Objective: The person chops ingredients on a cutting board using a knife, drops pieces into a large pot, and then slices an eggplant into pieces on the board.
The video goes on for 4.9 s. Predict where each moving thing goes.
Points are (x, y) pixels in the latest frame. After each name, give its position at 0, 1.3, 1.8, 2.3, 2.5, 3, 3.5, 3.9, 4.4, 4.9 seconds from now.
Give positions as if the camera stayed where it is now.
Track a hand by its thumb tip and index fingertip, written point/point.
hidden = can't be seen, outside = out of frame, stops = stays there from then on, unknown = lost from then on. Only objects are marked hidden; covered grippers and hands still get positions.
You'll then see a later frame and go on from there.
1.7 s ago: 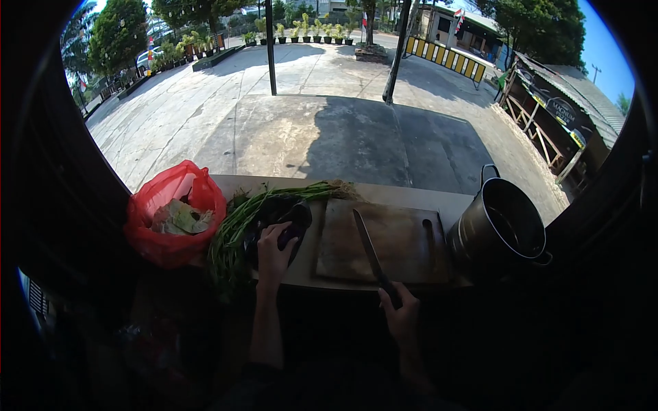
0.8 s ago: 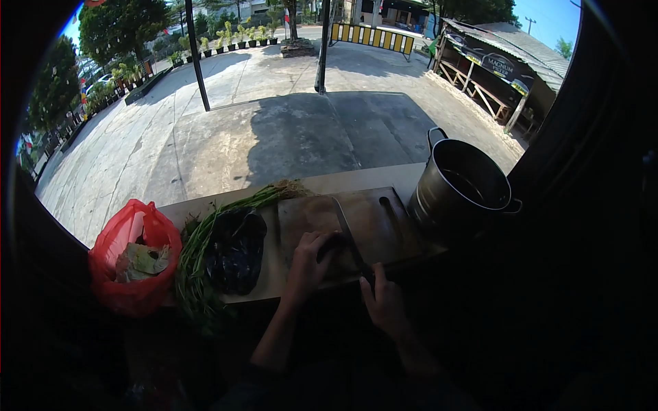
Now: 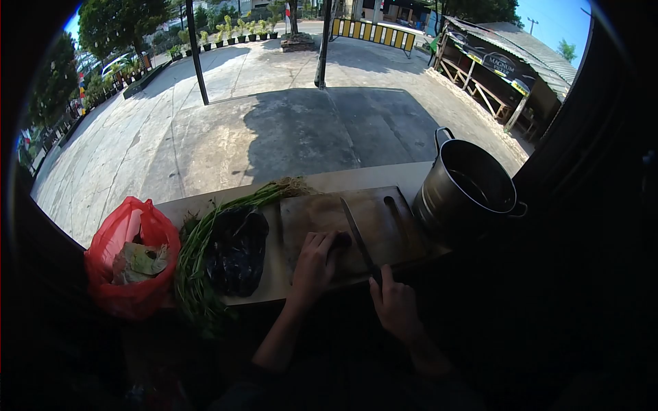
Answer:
kitchen knife with black handle: (362, 246) (352, 245) (355, 244) (350, 233) (353, 239) (357, 248) (356, 245) (354, 244) (347, 230) (346, 230)
right hand: (370, 280)/(378, 276) (362, 279)/(373, 271) (363, 280)/(374, 274) (357, 267)/(368, 258) (362, 272)/(373, 265) (367, 282)/(377, 279) (364, 279)/(375, 267) (363, 277)/(373, 269) (356, 260)/(366, 253) (355, 262)/(365, 254)

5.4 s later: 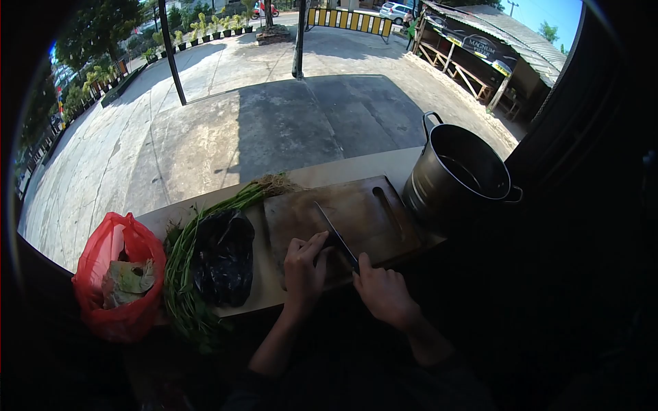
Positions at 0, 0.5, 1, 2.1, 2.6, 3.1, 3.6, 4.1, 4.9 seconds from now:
kitchen knife with black handle: (341, 244) (344, 249) (344, 247) (364, 246) (357, 241) (358, 249) (355, 249) (350, 236) (345, 236)
small purple eggplant: (323, 248) (323, 248) (315, 247) (338, 243) (333, 252) stops
left hand: (327, 251)/(324, 232) (327, 251)/(325, 234) (323, 247)/(316, 230) (348, 248)/(342, 224) (347, 258)/(342, 239) stops
right hand: (354, 277)/(364, 268) (355, 281)/(366, 272) (355, 276)/(363, 281) (371, 270)/(380, 272) (363, 265)/(375, 267) (363, 274)/(375, 275) (358, 279)/(370, 279) (357, 261)/(370, 261) (349, 268)/(363, 267)

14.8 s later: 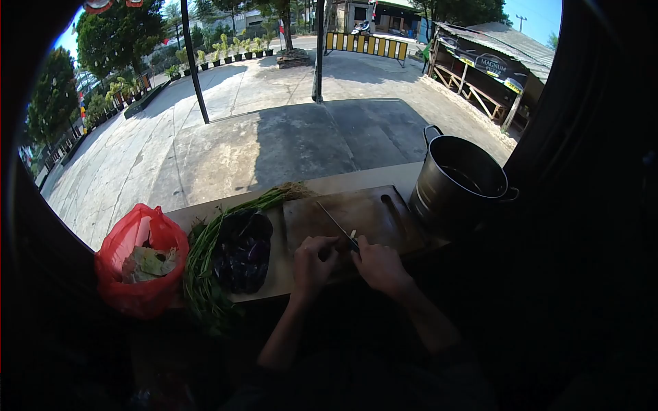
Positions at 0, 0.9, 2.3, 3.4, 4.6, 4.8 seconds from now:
kitchen knife with black handle: (342, 231) (352, 241) (366, 243) (365, 263) (365, 216) (352, 218)
left hand: (333, 249)/(333, 238) (346, 243)/(348, 231) (339, 229)/(342, 223) (350, 225)/(353, 222) (334, 250)/(337, 243) (326, 242)/(329, 234)
right hand: (354, 253)/(363, 249) (369, 259)/(373, 247) (382, 255)/(388, 243) (399, 276)/(402, 264) (374, 249)/(382, 242) (364, 245)/(374, 239)

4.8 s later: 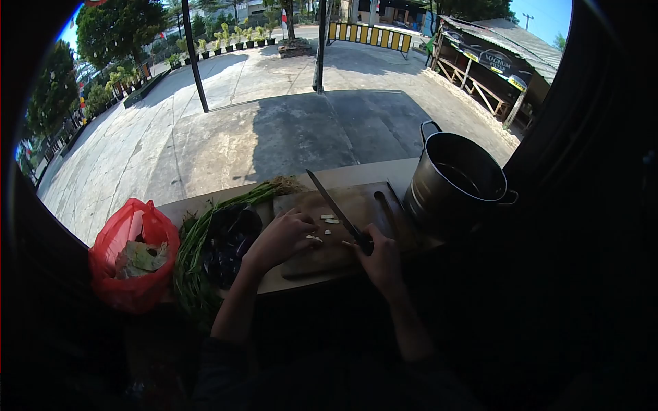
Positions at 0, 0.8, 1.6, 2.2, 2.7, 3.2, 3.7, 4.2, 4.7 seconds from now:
kitchen knife with black handle: (341, 216) (373, 236) (366, 239) (356, 232) (362, 232) (355, 237) (384, 234) (379, 237) (368, 234)
small purple eggplant: hidden (347, 240) (344, 244) (342, 241) (342, 240) (341, 240) (341, 236) (339, 234) (326, 243)
left hand: (314, 241)/(317, 232) (352, 239)/(352, 232) (353, 241)/(350, 232) (352, 237)/(348, 229) (352, 236)/(349, 227) (350, 239)/(346, 230) (347, 236)/(344, 227) (346, 237)/(344, 225) (339, 244)/(340, 234)
right hand: (353, 245)/(364, 239) (381, 264)/(386, 265) (374, 262)/(384, 259) (364, 260)/(372, 251) (373, 259)/(381, 255) (370, 269)/(376, 259) (393, 261)/(400, 259) (385, 261)/(392, 261) (375, 256)/(383, 256)

